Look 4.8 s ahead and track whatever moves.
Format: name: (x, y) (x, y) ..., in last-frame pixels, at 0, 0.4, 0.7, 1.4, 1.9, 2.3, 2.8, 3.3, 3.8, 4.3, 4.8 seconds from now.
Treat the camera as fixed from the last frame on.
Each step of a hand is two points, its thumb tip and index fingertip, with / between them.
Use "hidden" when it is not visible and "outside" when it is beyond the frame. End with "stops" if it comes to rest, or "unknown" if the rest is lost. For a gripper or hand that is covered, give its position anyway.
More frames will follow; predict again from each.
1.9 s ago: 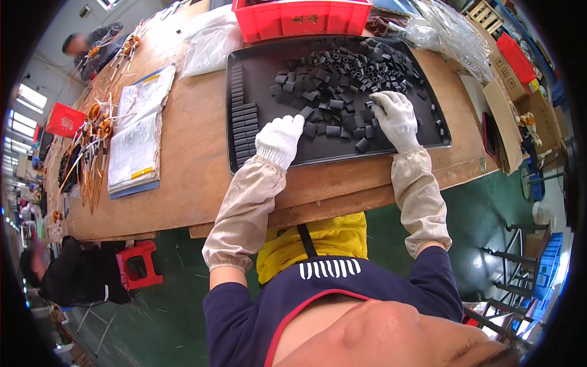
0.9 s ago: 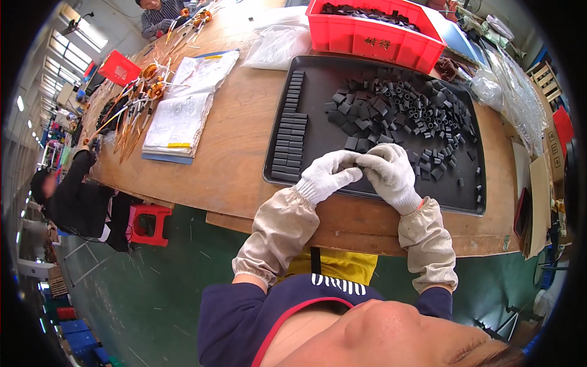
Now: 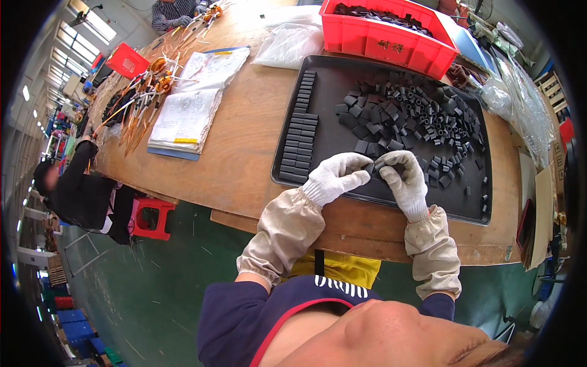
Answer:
flat black sleeve: (369, 169) (367, 168) (366, 167) (368, 170) (315, 107) (311, 109) stops
flat black sleeve: hidden hidden hidden hidden hidden hidden hidden (366, 146) (373, 157) (381, 169) (382, 171)
left hand: (366, 176)/(370, 164) (362, 174)/(366, 163) (360, 173)/(362, 165) (363, 175)/(366, 163) (310, 111)/(311, 102) (303, 104)/(302, 89) (361, 172)/(370, 154) (362, 149)/(361, 143) (373, 171)/(373, 159) (378, 180)/(376, 168) (375, 179)/(375, 166)
right hand: (382, 171)/(386, 161) (384, 167)/(388, 159) (379, 173)/(382, 165) (372, 177)/(374, 170) (432, 136)/(431, 128) (430, 139)/(431, 132) (417, 175)/(423, 167) (387, 170)/(386, 160) (389, 170)/(386, 163) (388, 175)/(383, 166) (389, 175)/(384, 166)

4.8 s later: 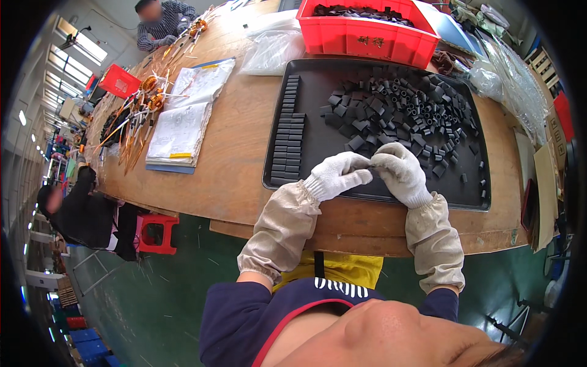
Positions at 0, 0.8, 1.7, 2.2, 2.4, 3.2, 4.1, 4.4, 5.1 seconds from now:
flat black sleeve: (371, 167) (368, 165) (366, 166) (305, 105) (300, 105) (293, 111) stops
left hand: (366, 176)/(366, 162) (365, 175)/(365, 165) (363, 172)/(364, 162) (300, 112)/(300, 102) (295, 109)/(297, 100) (350, 169)/(351, 153) (356, 168)/(354, 161) (364, 174)/(363, 164) (358, 174)/(360, 163)
right hand: (380, 171)/(373, 161) (380, 163)/(381, 152) (373, 173)/(373, 165) (374, 164)/(372, 148) (374, 163)/(373, 148) (397, 144)/(397, 132) (378, 165)/(380, 147) (375, 174)/(370, 163) (373, 170)/(374, 155)

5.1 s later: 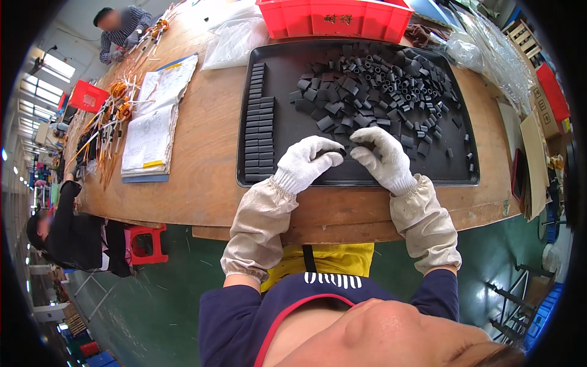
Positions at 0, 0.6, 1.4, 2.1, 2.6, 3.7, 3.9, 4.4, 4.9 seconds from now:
flat black sleeve: (339, 152) (339, 153) (315, 132) (270, 93) (262, 96) stops
left hand: (338, 160)/(339, 148) (338, 158)/(340, 150) (311, 137)/(315, 128) (260, 96)/(269, 86) (323, 147)/(324, 131) (341, 153)/(345, 144) (345, 160)/(346, 147) (341, 156)/(345, 143) (344, 154)/(344, 139)
right hand: (353, 154)/(353, 138) (350, 161)/(352, 147) (350, 158)/(349, 142) (347, 158)/(345, 142) (376, 125)/(377, 113) (354, 157)/(352, 143) (353, 157)/(346, 150) (349, 158)/(357, 140) (350, 151)/(359, 139)

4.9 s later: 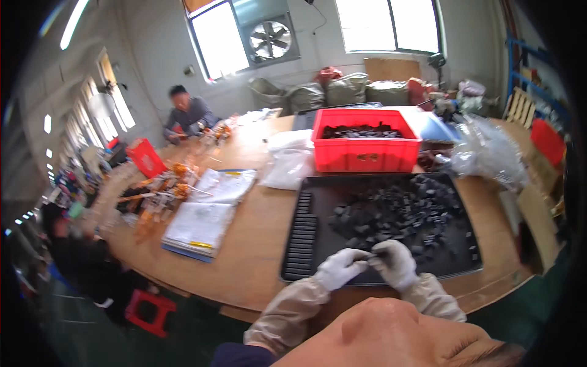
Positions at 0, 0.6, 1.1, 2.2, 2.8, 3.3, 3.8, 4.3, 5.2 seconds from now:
flat black sleeve: (369, 259) (364, 260) (364, 259) (364, 261) (361, 260) (359, 261) (358, 262) (324, 234) (307, 212)
left hand: (365, 264)/(366, 253) (363, 267)/(367, 259) (361, 266)/(363, 259) (362, 267)/(364, 260) (359, 265)/(362, 259) (374, 259)/(378, 253) (357, 268)/(361, 261) (317, 240)/(323, 230) (351, 260)/(363, 244)
right hand: (371, 261)/(377, 250) (369, 265)/(373, 258) (367, 263)/(370, 255) (368, 266)/(368, 257) (366, 266)/(366, 259) (380, 259)/(379, 253) (364, 270)/(363, 261) (366, 267)/(367, 255) (388, 243)/(388, 235)

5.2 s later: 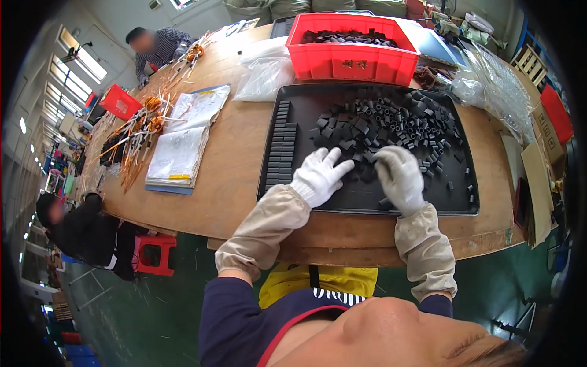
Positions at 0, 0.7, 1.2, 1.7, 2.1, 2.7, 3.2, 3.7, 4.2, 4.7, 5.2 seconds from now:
flat black sleeve: hidden hidden hidden hidden (356, 180) (353, 177) (316, 173) (299, 202) (299, 201) (298, 204) hidden
left hand: (337, 179)/(350, 162) (321, 159)/(324, 141) (349, 178)/(352, 176) (353, 187)/(354, 179) (351, 184)/(354, 179) (348, 180)/(352, 177) (310, 180)/(317, 170) (289, 204)/(298, 191) (282, 204)/(297, 194) (282, 201)/(297, 191) (293, 203)/(312, 196)
right hand: (378, 165)/(379, 156) (415, 164)/(419, 159) (360, 186)/(354, 178) (362, 185)/(355, 177) (365, 176)/(369, 169) (362, 183)/(362, 174) (361, 182)/(363, 168) (363, 180)/(361, 168) (364, 179)/(362, 170) (364, 178)/(364, 170) (387, 158)/(386, 151)

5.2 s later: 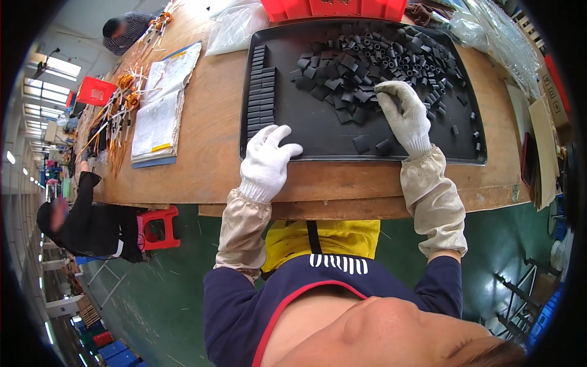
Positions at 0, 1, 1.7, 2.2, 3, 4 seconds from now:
left hand: (278, 154)/(299, 145) (342, 151)/(351, 135) (348, 148)/(350, 132) (347, 137)/(346, 126) (351, 136)/(355, 126) (347, 133)/(349, 125)
right hand: (380, 96)/(379, 89) (415, 79)/(418, 74) (422, 112)/(422, 105) (354, 129)/(347, 116) (364, 131)/(353, 120) (364, 123)/(364, 113)

